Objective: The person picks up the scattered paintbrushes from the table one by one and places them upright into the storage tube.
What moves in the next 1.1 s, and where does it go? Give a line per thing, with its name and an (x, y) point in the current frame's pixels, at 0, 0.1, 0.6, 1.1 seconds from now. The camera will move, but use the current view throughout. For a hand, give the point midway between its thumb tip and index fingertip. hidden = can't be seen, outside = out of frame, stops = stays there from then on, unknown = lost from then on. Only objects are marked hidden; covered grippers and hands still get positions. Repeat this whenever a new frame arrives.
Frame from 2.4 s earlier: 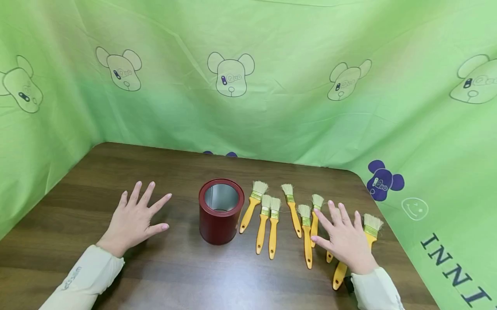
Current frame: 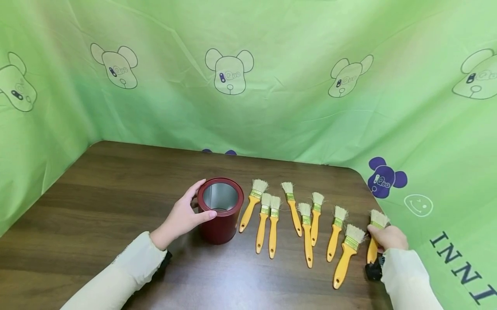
yellow-handled paintbrush: (374, 238) (373, 235) (370, 212) hidden
right hand: (386, 234) (386, 232) (381, 207) unknown

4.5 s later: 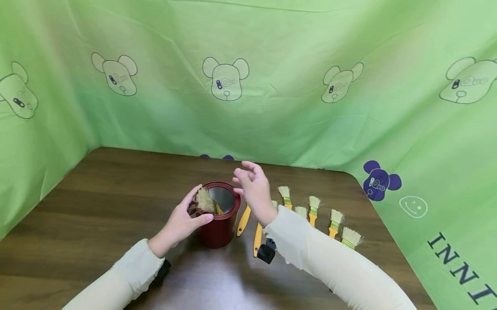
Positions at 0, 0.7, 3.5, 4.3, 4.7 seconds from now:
wide yellow-handled paintbrush: (347, 246) (347, 246) (348, 243) (324, 195) (306, 184)
right hand: (252, 168) (318, 182) (354, 236) (335, 185) (319, 177)

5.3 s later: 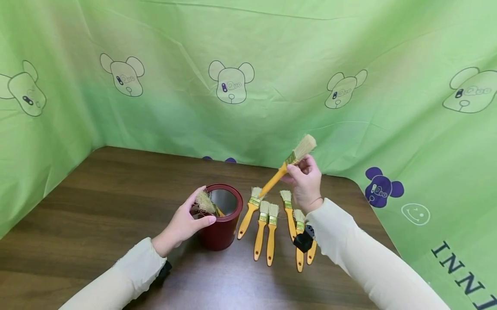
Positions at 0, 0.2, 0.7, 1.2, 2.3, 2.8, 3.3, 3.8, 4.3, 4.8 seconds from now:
wide yellow-handled paintbrush: (285, 168) (275, 164) (243, 157) (234, 171) (230, 192) (228, 196) (221, 205) stops
yellow-handled paintbrush: (312, 250) (312, 250) (312, 250) (312, 250) (312, 250) (312, 250) (312, 250) (312, 250) (312, 250) (318, 235)
right hand: (304, 160) (294, 155) (258, 150) (249, 167) (242, 186) (241, 189) (257, 184) (317, 196) (339, 215) (333, 230)

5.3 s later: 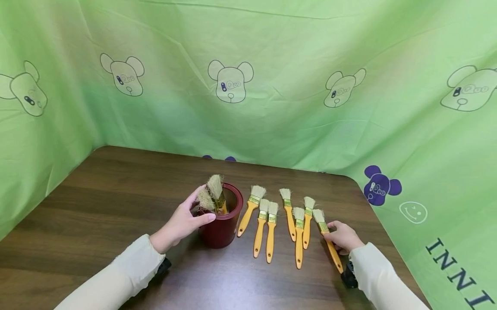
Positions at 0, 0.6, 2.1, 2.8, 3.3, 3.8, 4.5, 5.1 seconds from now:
yellow-handled paintbrush: (328, 239) (340, 241) (316, 211) (275, 185) (255, 162) (243, 163) (235, 180) (225, 201)
right hand: (339, 233) (348, 237) (321, 207) (287, 175) (268, 154) (260, 157) (250, 174) (249, 181)

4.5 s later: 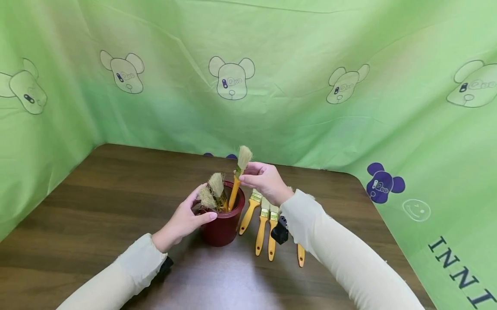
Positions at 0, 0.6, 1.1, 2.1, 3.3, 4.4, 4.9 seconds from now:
yellow-handled paintbrush: (238, 179) (226, 201) stops
yellow-handled paintbrush: (314, 233) (314, 233) (311, 225) (308, 220) (323, 228) (323, 213) (309, 200)
right hand: (253, 172) (251, 180) (283, 180) (324, 214) (336, 224) (329, 207) (319, 193)

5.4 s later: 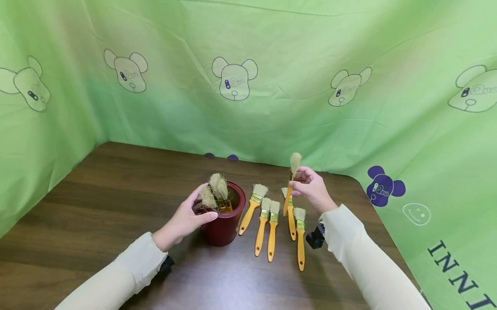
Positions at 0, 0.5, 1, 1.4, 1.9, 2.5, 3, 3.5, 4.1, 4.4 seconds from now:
yellow-handled paintbrush: (290, 184) (267, 168) (251, 159) (244, 165) (240, 182) (238, 190) (232, 200) stops
right hand: (305, 179) (280, 163) (266, 153) (260, 161) (252, 177) (252, 187) (262, 184) (315, 198) (318, 223) (318, 227)

